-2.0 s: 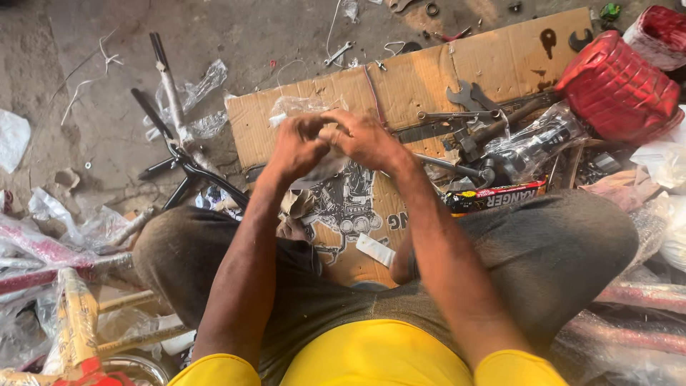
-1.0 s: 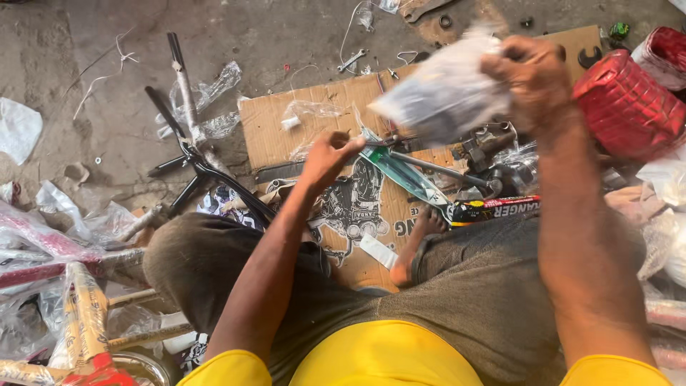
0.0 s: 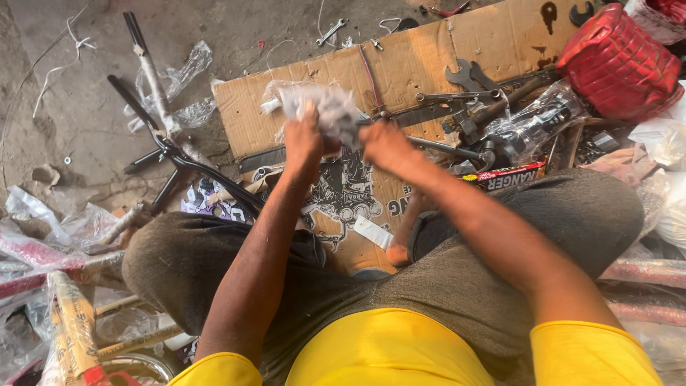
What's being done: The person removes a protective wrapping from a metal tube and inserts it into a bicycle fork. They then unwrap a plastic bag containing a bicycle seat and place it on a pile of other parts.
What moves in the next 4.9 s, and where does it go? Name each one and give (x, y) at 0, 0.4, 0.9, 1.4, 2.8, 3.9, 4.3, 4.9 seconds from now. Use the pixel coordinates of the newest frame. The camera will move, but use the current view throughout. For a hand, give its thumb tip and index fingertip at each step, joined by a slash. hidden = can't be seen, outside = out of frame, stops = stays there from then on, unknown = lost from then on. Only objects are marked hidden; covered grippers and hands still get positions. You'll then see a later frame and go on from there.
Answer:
large clear plastic bag: (322, 109) (328, 93) (263, 62) (270, 51) stops
small clear bag of parts: hidden hidden hidden hidden (331, 113) (368, 109) (371, 95) (323, 130)
left hand: (313, 96)/(330, 115) (300, 65)/(316, 93) (273, 71)/(281, 81) (221, 76)/(235, 83) (304, 95)/(305, 115) (396, 176)/(371, 192) (372, 138)/(360, 128) (301, 92)/(315, 97)
right hand: (367, 154)/(365, 146) (384, 97)/(394, 105) (327, 131)/(333, 114) (251, 140)/(260, 110) (323, 136)/(334, 100) (358, 91)/(368, 89) (381, 52)/(379, 67) (331, 130)/(312, 86)

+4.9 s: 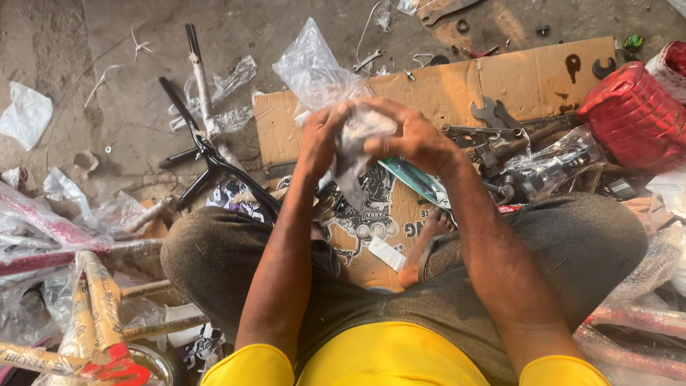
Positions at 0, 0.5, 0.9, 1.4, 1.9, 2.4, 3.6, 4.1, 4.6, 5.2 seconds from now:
small clear bag of parts: (359, 145) (371, 155) (364, 167) (358, 164) (321, 167) (363, 127) hidden hidden hidden hidden
black brake lever: hidden hidden hidden hidden (317, 121) (340, 95) hidden hidden hidden hidden
left hand: (343, 109)/(353, 115) (360, 119)/(360, 127) (353, 123)/(359, 120) (354, 130)/(355, 125) (296, 105)/(299, 117) (333, 109)/(342, 111) (303, 75)/(312, 81) (183, 279)/(86, 256) (618, 111)/(625, 104) (579, 206)/(591, 206)
right hand: (372, 145)/(356, 104) (377, 133)/(383, 135) (375, 152)/(372, 140) (374, 161)/(370, 148) (333, 175)/(337, 167) (370, 134)/(374, 122) (274, 90)/(272, 83) (213, 213)/(172, 190) (568, 121)/(586, 105) (576, 215)/(591, 206)

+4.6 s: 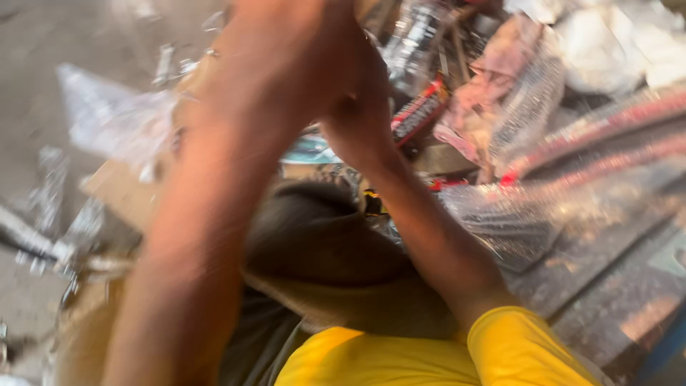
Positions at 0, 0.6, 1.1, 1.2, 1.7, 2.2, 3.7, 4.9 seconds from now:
bubble wrap sleeve: (527, 120) (527, 120) (527, 120) (527, 120) (490, 123) (432, 181) (403, 129) (382, 155)
left hand: (336, 45)/(336, 34) (416, 108)/(427, 99) (424, 121)/(431, 119) (434, 119)/(445, 113) (401, 124)/(404, 118) (405, 151)/(425, 147) (418, 25)/(417, 23) (393, 67)/(392, 60)
right hand: (308, 81)/(309, 56) (428, 108)/(433, 93) (496, 138)/(515, 125) (491, 125)/(532, 111) (438, 139)/(438, 141) (435, 169)/(437, 160) outside (387, 139)/(394, 117)

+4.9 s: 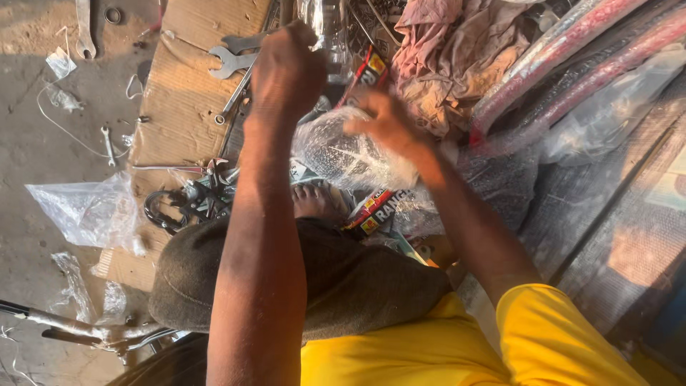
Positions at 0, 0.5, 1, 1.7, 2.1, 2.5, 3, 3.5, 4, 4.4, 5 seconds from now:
bubble wrap sleeve: (348, 150) (385, 148) stops
bubble wrap sheet: (493, 193) (493, 193) (489, 177) (444, 237) (440, 225) stops
wrapped red bicycle fork: (573, 66) (573, 66) (573, 66) (573, 66) (573, 66) (573, 66) (573, 66) (573, 66) (573, 66) (567, 81) (488, 31)
left hand: (313, 53)/(310, 44) (402, 83)/(400, 71) (376, 109)/(381, 93) (391, 127)/(390, 105) (379, 116)/(384, 92) (387, 70)/(381, 73) (380, 63)/(386, 61) (364, 74)/(358, 60) (396, 82)/(397, 78) (413, 105)/(413, 101) (397, 117)/(396, 94)
right hand: (349, 129)/(351, 99) (419, 186)/(435, 169) (438, 154)/(436, 136) (417, 192)/(409, 169) (505, 2)/outside outside outside outside (520, 81)/(547, 65) (520, 103)/(535, 96) (420, 55)/(456, 42)

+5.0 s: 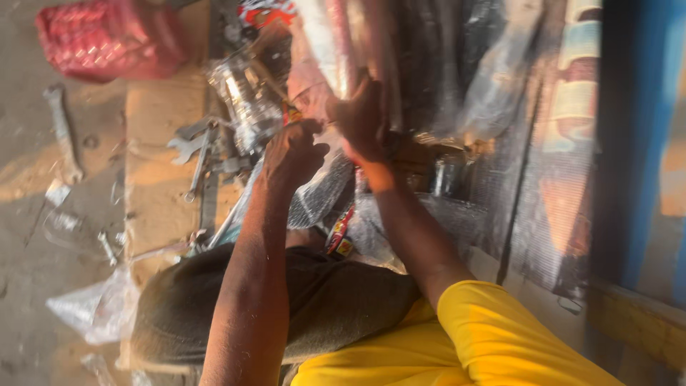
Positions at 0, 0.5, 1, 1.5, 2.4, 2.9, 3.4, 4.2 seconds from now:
wrapped red bicycle fork: (359, 59) (354, 72) (354, 72) (354, 72) (440, 35) (446, 34) hidden hidden
translucent white parts packet: (498, 75) (498, 75) (446, 32) (449, 18) hidden hidden hidden hidden
left hand: (324, 148)/(318, 129) (327, 149)/(323, 134) (332, 148)/(329, 133) (316, 149)/(307, 135) (294, 136)/(298, 140) (281, 131)/(285, 118) outside outside
right hand: (332, 92)/(359, 71) (471, 110)/(507, 107) (386, 59)/(416, 35) (450, 65)/(484, 41) (435, 83)/(474, 51) (440, 61)/(488, 27) outside outside

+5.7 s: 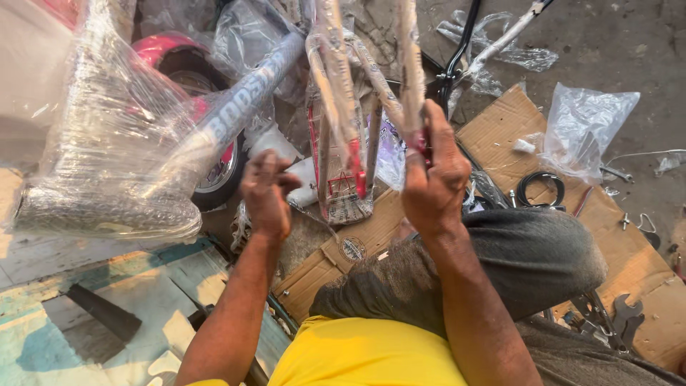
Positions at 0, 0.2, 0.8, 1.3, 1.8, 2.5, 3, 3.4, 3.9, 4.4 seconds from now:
plastic-wrapped bicycle frame: (214, 118) (218, 121) (215, 115) (224, 107) (160, 113) hidden hidden hidden hidden hidden
left hand: (267, 156)/(271, 152) (226, 148)/(228, 146) (228, 141)/(233, 138) (235, 135)/(237, 132) (239, 172)/(242, 170) outside (582, 237)/(607, 219) (572, 286)/(599, 276) (643, 315)/outside (661, 332)/outside
right hand: (419, 146)/(431, 104) (445, 146)/(458, 98) (412, 153)/(423, 107) (394, 154)/(411, 108) (272, 214)/(287, 154) outside outside unknown

